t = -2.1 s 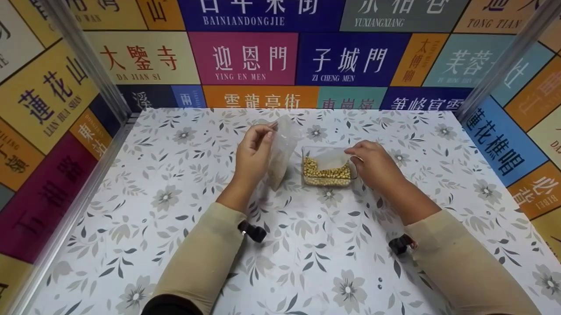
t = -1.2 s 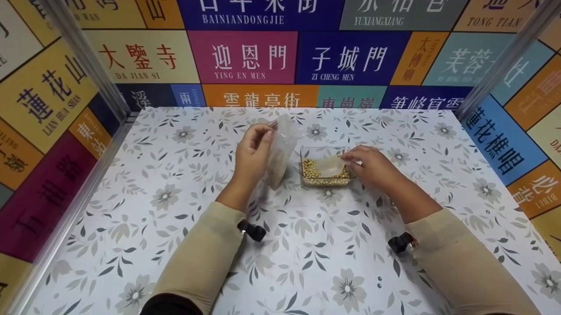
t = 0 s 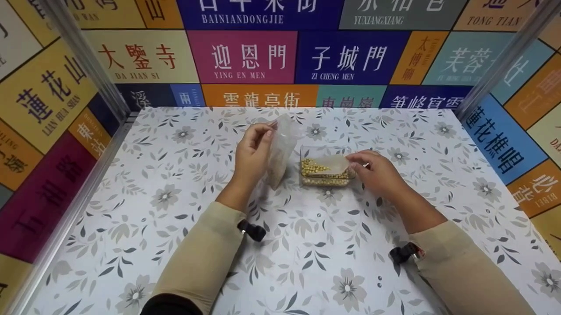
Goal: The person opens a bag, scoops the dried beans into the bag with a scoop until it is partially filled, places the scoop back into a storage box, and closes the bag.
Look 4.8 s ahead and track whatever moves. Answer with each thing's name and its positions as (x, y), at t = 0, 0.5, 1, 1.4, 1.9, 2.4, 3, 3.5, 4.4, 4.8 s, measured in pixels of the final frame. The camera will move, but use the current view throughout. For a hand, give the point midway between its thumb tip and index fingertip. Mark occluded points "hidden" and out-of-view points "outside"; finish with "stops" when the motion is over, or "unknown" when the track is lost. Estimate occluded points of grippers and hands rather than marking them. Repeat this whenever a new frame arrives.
translucent plastic scoop: (331, 164) (334, 157) (336, 134) (325, 120) (313, 115) (317, 112) (334, 130) (338, 146) (335, 161) (331, 166)
right hand: (354, 157) (362, 153) (364, 129) (354, 112) (342, 102) (345, 101) (362, 123) (365, 140) (359, 150) (353, 157)

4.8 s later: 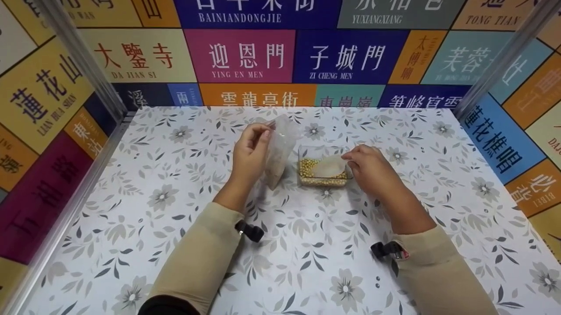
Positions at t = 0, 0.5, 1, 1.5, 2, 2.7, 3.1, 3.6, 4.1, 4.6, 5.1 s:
translucent plastic scoop: (330, 166) (324, 167) (323, 168) (323, 166) (326, 158) (329, 147) (329, 126) (318, 110) (315, 110) (332, 121) (333, 147)
right hand: (351, 157) (343, 161) (342, 159) (344, 158) (353, 152) (359, 141) (360, 120) (346, 99) (343, 97) (360, 111) (360, 135)

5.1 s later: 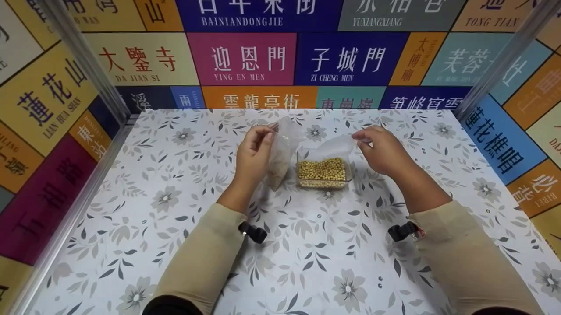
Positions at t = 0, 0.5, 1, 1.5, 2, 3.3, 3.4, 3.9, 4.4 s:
translucent plastic scoop: (335, 148) (330, 154) (324, 157) (324, 165) (322, 169) (330, 156) (331, 152) (328, 129) (319, 122)
right hand: (361, 136) (354, 143) (344, 147) (345, 155) (343, 158) (358, 149) (358, 145) (357, 122) (345, 109)

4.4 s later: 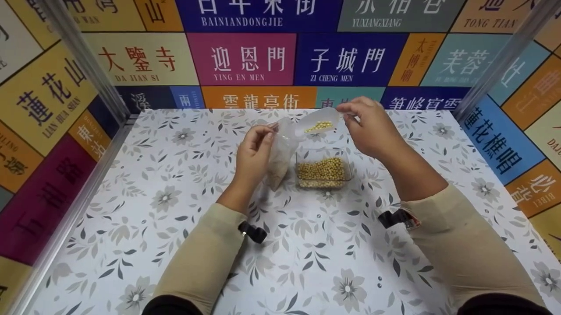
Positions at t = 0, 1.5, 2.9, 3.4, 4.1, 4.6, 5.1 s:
translucent plastic scoop: (318, 123) (333, 143) (326, 157) (320, 164) (320, 169) (321, 166) (325, 156)
right hand: (345, 109) (361, 135) (351, 148) (344, 155) (342, 159) (344, 155) (352, 149)

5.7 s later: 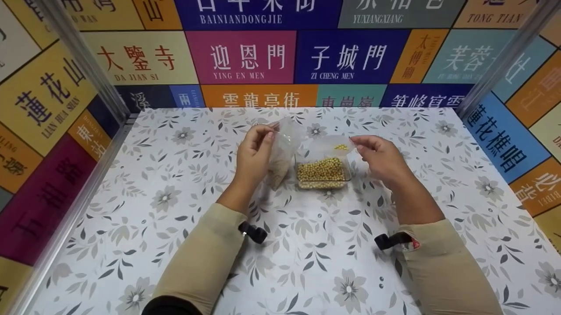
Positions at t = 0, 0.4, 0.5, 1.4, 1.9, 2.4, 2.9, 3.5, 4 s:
translucent plastic scoop: (330, 146) (333, 127) (330, 123) (317, 117) (332, 127) (334, 152) (335, 161) (330, 167) (321, 170)
right hand: (360, 138) (362, 120) (360, 114) (346, 102) (361, 115) (360, 138) (356, 145) (349, 153) (343, 160)

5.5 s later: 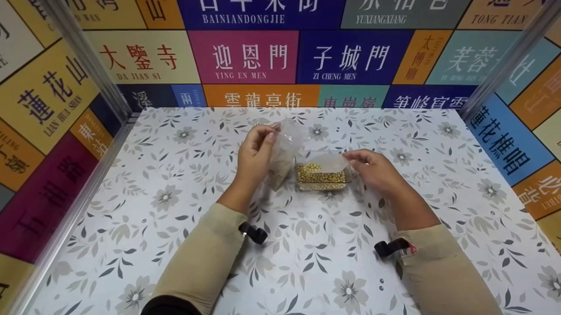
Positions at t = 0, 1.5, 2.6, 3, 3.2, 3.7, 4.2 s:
translucent plastic scoop: (326, 163) (320, 120) (330, 125) (332, 133) (333, 137) (327, 153) (319, 167)
right hand: (352, 155) (349, 106) (359, 112) (362, 126) (362, 132) (354, 146) (345, 156)

